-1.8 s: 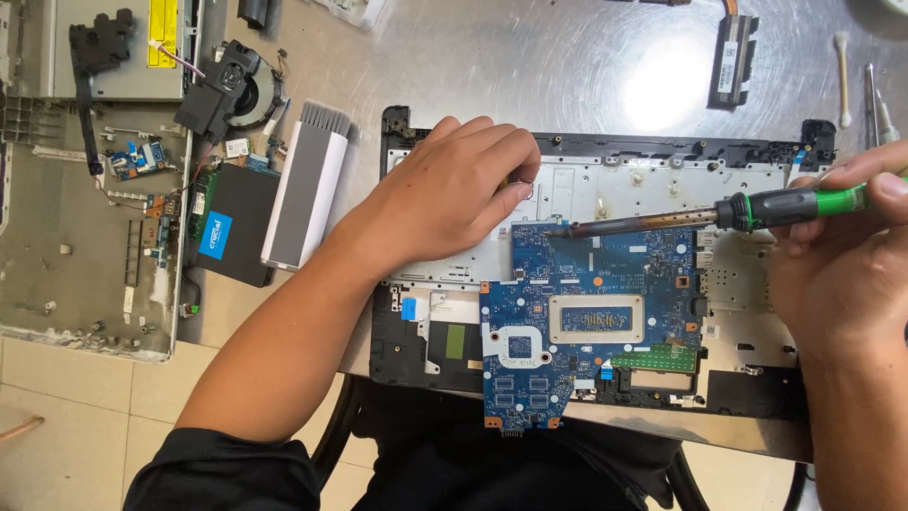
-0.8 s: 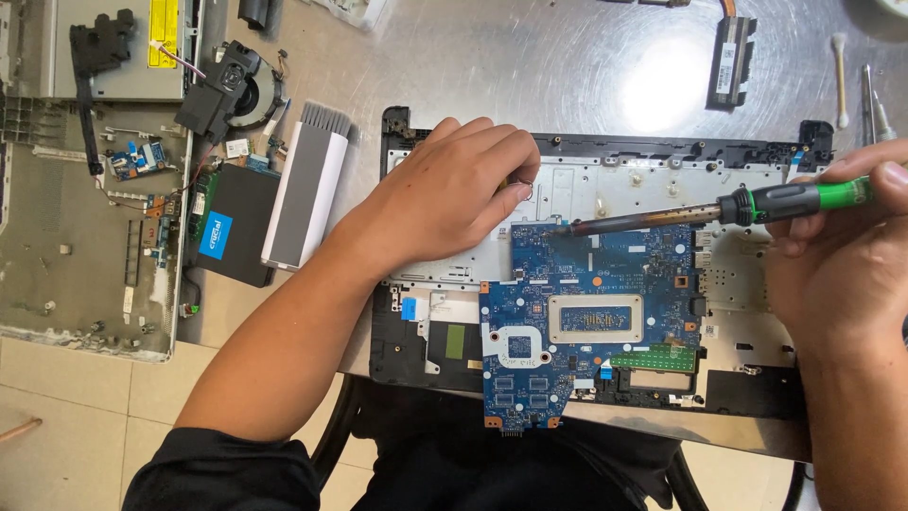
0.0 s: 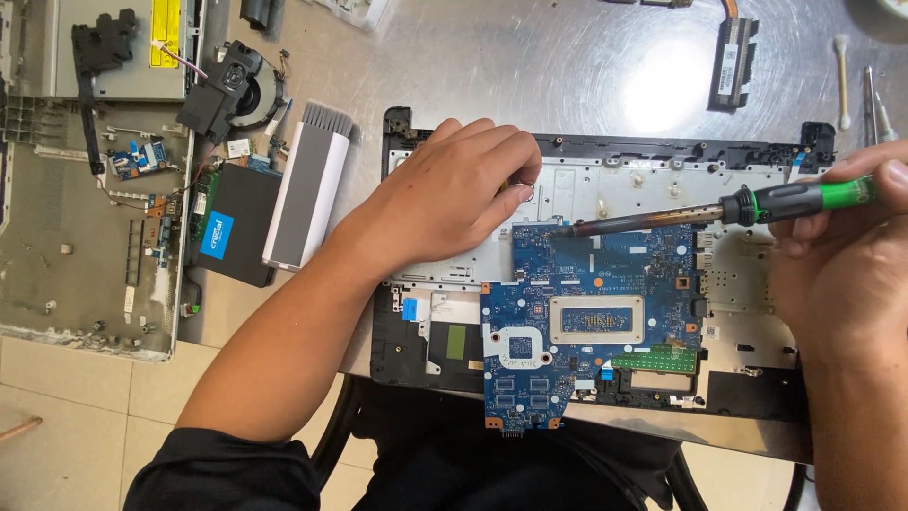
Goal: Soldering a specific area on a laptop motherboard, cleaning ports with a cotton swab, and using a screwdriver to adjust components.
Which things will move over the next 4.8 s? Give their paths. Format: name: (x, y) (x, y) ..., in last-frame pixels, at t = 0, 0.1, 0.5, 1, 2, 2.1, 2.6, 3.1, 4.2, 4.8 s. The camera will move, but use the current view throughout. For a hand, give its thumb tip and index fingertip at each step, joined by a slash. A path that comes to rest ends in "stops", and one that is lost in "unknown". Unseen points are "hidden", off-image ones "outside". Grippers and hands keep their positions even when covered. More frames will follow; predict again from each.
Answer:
right hand: (885, 173)/(843, 185) (881, 175)/(840, 185) (886, 178)/(848, 185) (873, 172)/(835, 185) (853, 167)/(829, 183) (848, 170)/(827, 182) (879, 163)/(841, 179) (867, 167)/(832, 185) stops

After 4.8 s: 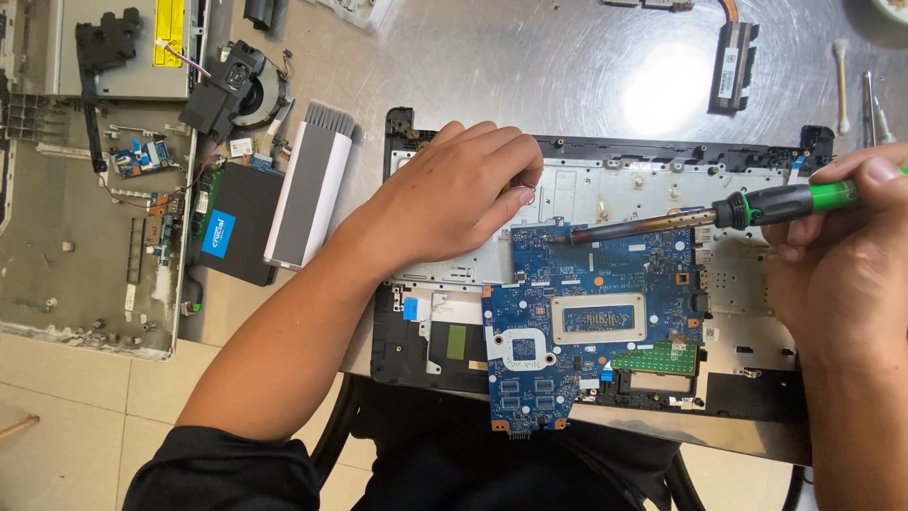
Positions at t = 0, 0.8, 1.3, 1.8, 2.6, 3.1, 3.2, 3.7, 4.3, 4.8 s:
right hand: (869, 172)/(832, 190) (868, 168)/(831, 186) (868, 166)/(831, 185) (876, 164)/(835, 182) (868, 165)/(828, 184) (866, 163)/(830, 182) (865, 165)/(829, 182) (864, 153)/(829, 180) (887, 150)/(825, 177) (882, 153)/(823, 179)

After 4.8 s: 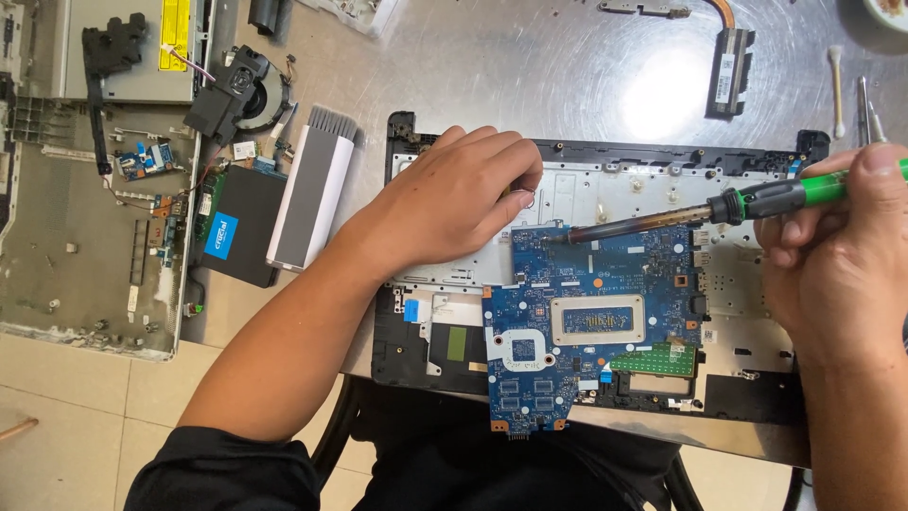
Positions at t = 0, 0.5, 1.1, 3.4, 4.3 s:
green-handled soldering iron: (728, 207) (729, 207) (722, 202) (907, 121) outside
left hand: (527, 198)/(522, 193) (527, 198)/(522, 193) (527, 197)/(522, 192) (544, 187)/(542, 186) (522, 197)/(530, 173)
right hand: (875, 156)/(819, 181) (887, 155)/(823, 181) (861, 145)/(812, 176) outside unknown

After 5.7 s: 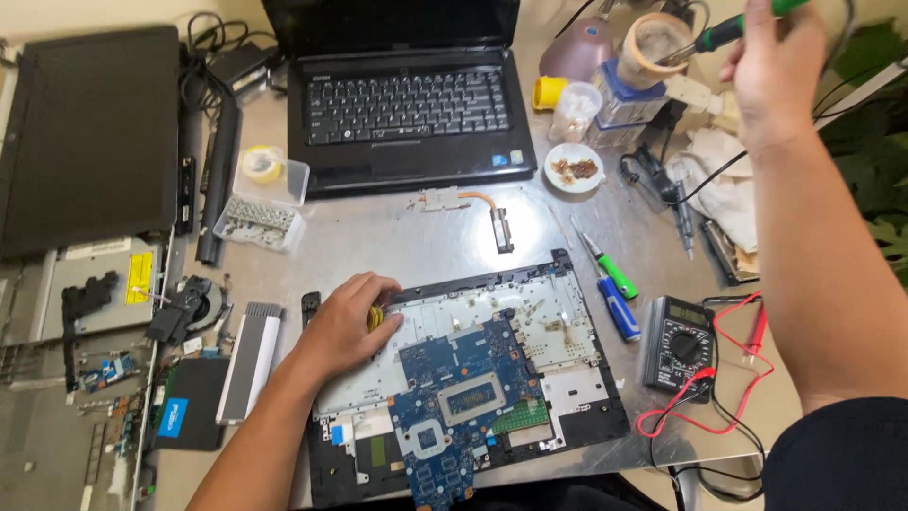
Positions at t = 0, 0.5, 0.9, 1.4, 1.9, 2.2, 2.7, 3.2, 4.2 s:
blue laptop motherboard: (458, 396) (458, 396) (458, 396) (458, 396) (458, 396) (458, 396) (458, 396) (458, 402) outside
yellow solder wire spool: (375, 318) (369, 317) (363, 308) (356, 296) stops
left hand: (399, 320)/(398, 295) (394, 317)/(393, 281) (422, 347)/(421, 313) (426, 352)/(431, 324) (408, 333)/(422, 323) (408, 336)/(422, 329) (408, 323)/(409, 313) (445, 368)/(433, 343) outside
right hand: outside (604, 307)/(590, 288) (562, 386)/(557, 354) (556, 438)/(549, 412) (557, 498)/(554, 483) outside/(541, 494) outside outside/(468, 495) outside

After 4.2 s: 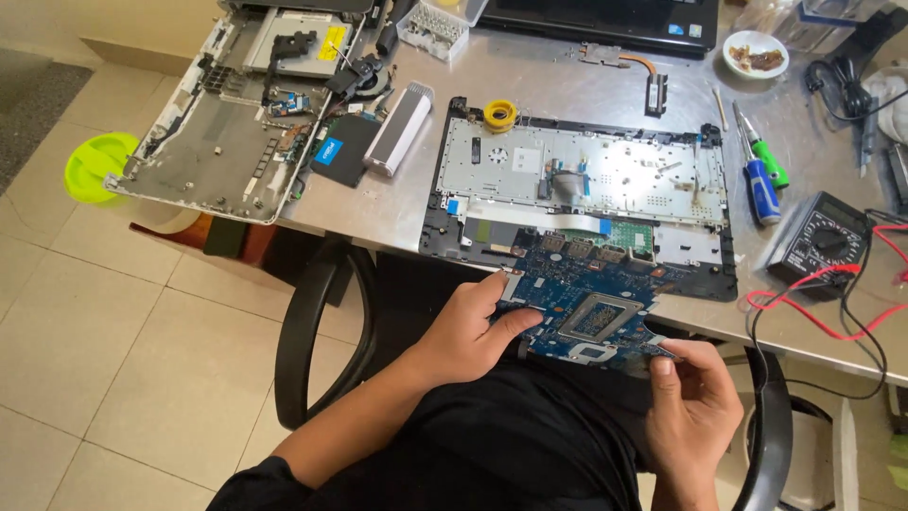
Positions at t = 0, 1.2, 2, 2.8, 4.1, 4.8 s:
blue laptop motherboard: (589, 301) (594, 375) (615, 377) (582, 286) (519, 200) (597, 234)
cotton swab: (721, 109) (721, 109) (721, 109) (721, 109) hidden (715, 375)
left hand: (536, 312)/(494, 317) (559, 399)/(576, 370) (577, 392)/(601, 378) (533, 316)/(565, 318) (502, 237)/(546, 201) (589, 320)/(637, 254)
right hand: (664, 354)/(663, 347) (615, 402)/(636, 390) (657, 429)/(670, 393) (619, 332)/(588, 328) unknown

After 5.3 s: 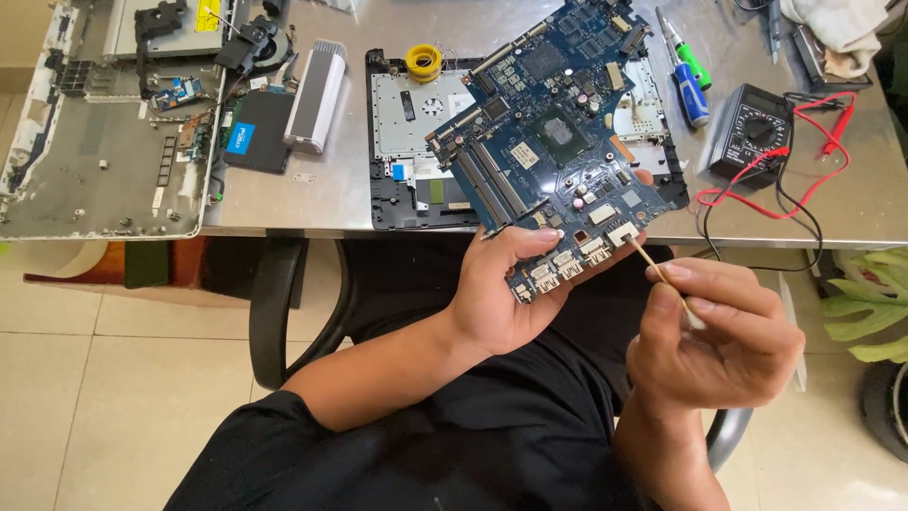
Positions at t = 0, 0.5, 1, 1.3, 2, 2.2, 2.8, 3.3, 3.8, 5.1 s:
blue laptop motherboard: (550, 149) (557, 165) (517, 164) (482, 155) (457, 146) (479, 141) (487, 142) (474, 154) (497, 161) (481, 146)
cotton swab: (665, 282) (659, 316) (640, 317) (623, 285) (603, 255) (601, 254) (601, 260) (639, 256) (636, 269) (633, 266)
left hand: (554, 236)/(597, 165) (536, 232)/(600, 189) (531, 241)/(557, 168) (521, 238)/(542, 192) (525, 233)/(530, 166) (539, 238)/(531, 209) (538, 243)/(523, 223) (525, 233)/(530, 177) (525, 229)/(527, 187) (564, 243)/(509, 187)
right hand: (665, 280)/(706, 316) (669, 311)/(716, 336) (647, 305)/(703, 320) (628, 265)/(679, 300) (603, 239)/(612, 248) (609, 235)/(614, 240) (618, 241)/(598, 265) (617, 235)/(621, 238) (603, 242)/(613, 248) (599, 243)/(601, 247)

